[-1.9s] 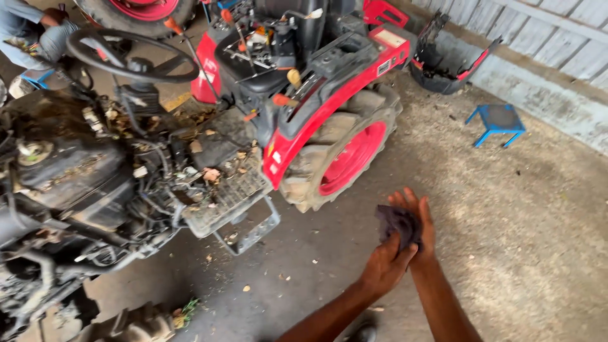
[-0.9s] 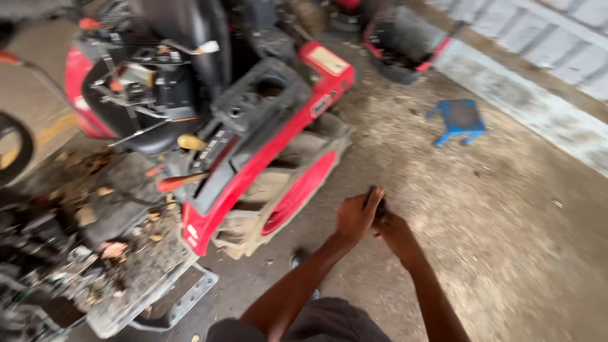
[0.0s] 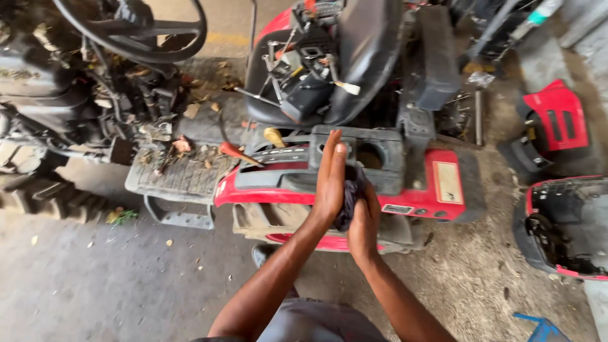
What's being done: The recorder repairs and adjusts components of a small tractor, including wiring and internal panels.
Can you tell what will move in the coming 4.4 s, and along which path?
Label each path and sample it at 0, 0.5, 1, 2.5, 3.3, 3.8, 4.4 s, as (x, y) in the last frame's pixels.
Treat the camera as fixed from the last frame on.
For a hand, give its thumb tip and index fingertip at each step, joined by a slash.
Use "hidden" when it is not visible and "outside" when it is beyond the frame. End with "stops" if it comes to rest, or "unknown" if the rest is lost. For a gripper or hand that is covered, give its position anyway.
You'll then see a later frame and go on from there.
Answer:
dark purple cloth rag: (351, 197) (354, 121) (316, 123) (309, 151) (384, 105) (424, 148) (411, 245)
green-handled screwdriver with yellow shaft: (294, 73) (294, 73) (297, 79) (288, 113) (359, 91) (398, 134) (381, 228)
left hand: (349, 154)/(341, 133) (320, 143)/(328, 130) (296, 91)/(292, 93) (271, 97)/(283, 99) (333, 118)/(334, 116) (371, 153)/(370, 148) (362, 231)/(364, 220)
right hand: (357, 192)/(352, 184) (375, 122)/(372, 116) (333, 130)/(330, 125) (299, 144)/(296, 140) (381, 98)/(376, 97) (409, 126)/(403, 134) (393, 219)/(387, 217)

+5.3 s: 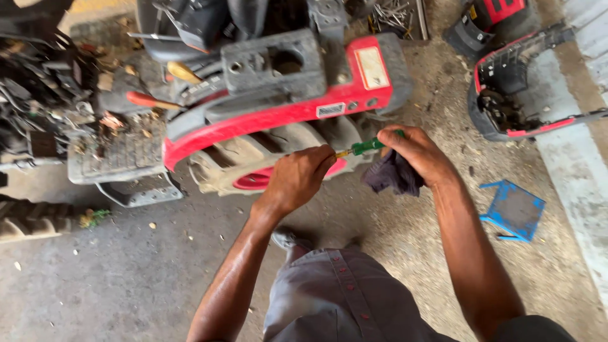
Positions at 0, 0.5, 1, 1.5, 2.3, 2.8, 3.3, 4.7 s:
dark purple cloth rag: (393, 174) (418, 169) (390, 136) (315, 61) (311, 9) stops
green-handled screwdriver with yellow shaft: (353, 150) (380, 140) (265, 126) (285, 96) (301, 23) (309, 2) (299, 6) (305, 9)
left hand: (331, 162)/(330, 158) (338, 152)/(329, 131) (277, 118)/(289, 113) (294, 86)/(304, 79) (279, 52)/(272, 55) (275, 68)/(264, 68) (250, 75)/(245, 75) (283, 66)/(254, 66)
right hand: (384, 138)/(380, 143) (412, 133)/(400, 133) (377, 104)/(366, 101) (328, 54)/(319, 46) (325, 13)/(322, 10) outside outside outside

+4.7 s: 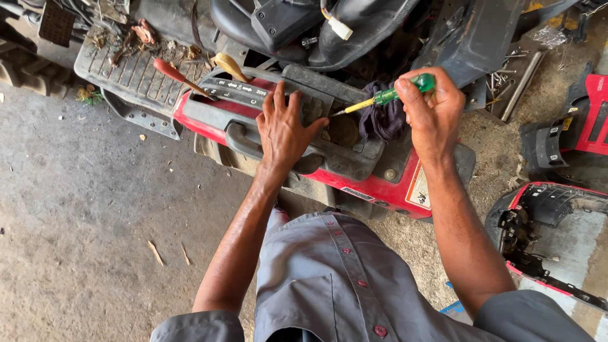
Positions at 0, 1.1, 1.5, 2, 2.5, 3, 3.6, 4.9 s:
green-handled screwdriver with yellow shaft: (379, 99) (380, 94) (382, 93) (370, 86) (362, 90) (358, 98) (349, 101) (284, 132)
left hand: (325, 116)/(297, 93) (288, 92)/(284, 89) (319, 118)/(294, 92) (301, 100)/(288, 86) (280, 104)/(281, 84) (279, 107)/(279, 89) (282, 109)/(275, 106) (263, 106)/(267, 98)
right hand: (403, 81)/(404, 83) (408, 78)/(408, 78) (411, 79)/(412, 78) (399, 86)/(398, 76) (388, 93)/(388, 81) (388, 91)/(384, 86) (378, 95)/(376, 88) (280, 154)/(278, 146)

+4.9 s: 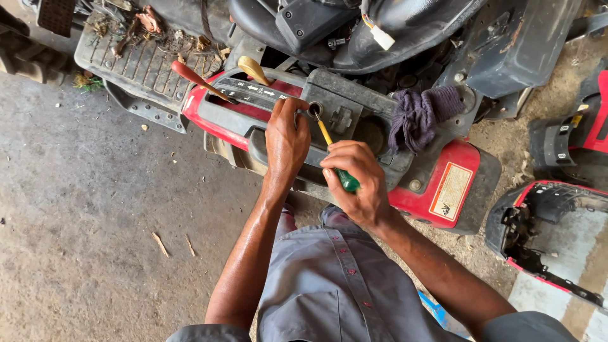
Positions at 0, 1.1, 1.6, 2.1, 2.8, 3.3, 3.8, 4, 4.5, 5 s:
green-handled screwdriver with yellow shaft: (332, 148) (329, 148) (327, 146) (353, 100) (347, 76) (334, 80) (402, 94) (410, 120) (408, 134) (445, 120)
left hand: (299, 114)/(304, 105) (298, 114)/(304, 105) (298, 114)/(304, 103) (305, 113)/(304, 92) (303, 110)/(307, 94) (303, 110)/(309, 94) (324, 123)/(319, 98) (344, 140)/(327, 98) (344, 124)/(328, 88) (328, 94)/(334, 77)
right hand: (326, 171)/(326, 164) (324, 171)/(317, 167) (322, 169)/(315, 163) (355, 93)/(350, 85) (349, 57)/(343, 54) (324, 73)/(316, 71) (425, 74)/(422, 69) (437, 98)/(435, 90) (441, 116)/(442, 108) (486, 98)/(488, 92)

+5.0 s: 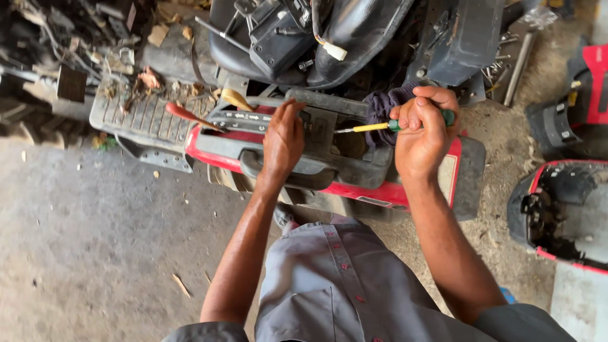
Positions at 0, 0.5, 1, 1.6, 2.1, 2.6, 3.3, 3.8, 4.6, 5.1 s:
green-handled screwdriver with yellow shaft: (392, 124) (394, 104) (392, 105) (384, 109) (356, 105) (361, 104) (351, 109) (354, 115) (360, 105) (355, 109)
left hand: (296, 118)/(298, 103) (303, 108)/(291, 105) (319, 121)/(296, 112) (291, 112)/(284, 114) stops
right hand: (422, 100)/(421, 94) (417, 75)/(414, 69) (412, 73)/(408, 68) (404, 77)/(402, 71) (373, 78)/(370, 71) (368, 88)/(366, 84) (352, 102)/(349, 100) (355, 105)/(354, 103) (364, 93)/(364, 92) (365, 92)/(362, 87)

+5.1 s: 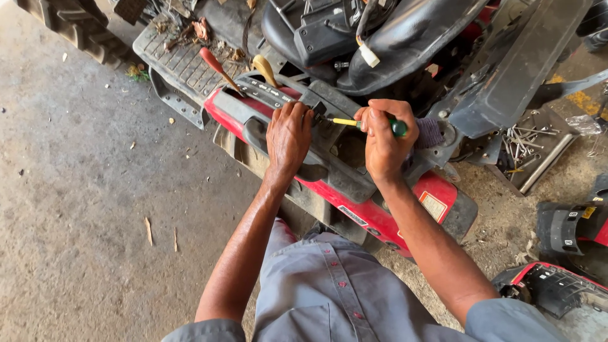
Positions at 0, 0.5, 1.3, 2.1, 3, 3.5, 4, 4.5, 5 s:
green-handled screwdriver with yellow shaft: (362, 123) (362, 126) (377, 131) (372, 137) (375, 139) (367, 138) (369, 141) (368, 134) (370, 123)
right hand: (376, 111)/(375, 106) (348, 118)/(348, 114) (358, 125)/(352, 120) (358, 128)/(351, 125) (355, 134)/(350, 127) (355, 127)/(351, 119) (353, 128)/(352, 119) (354, 124)/(352, 116) (357, 113)/(351, 112)

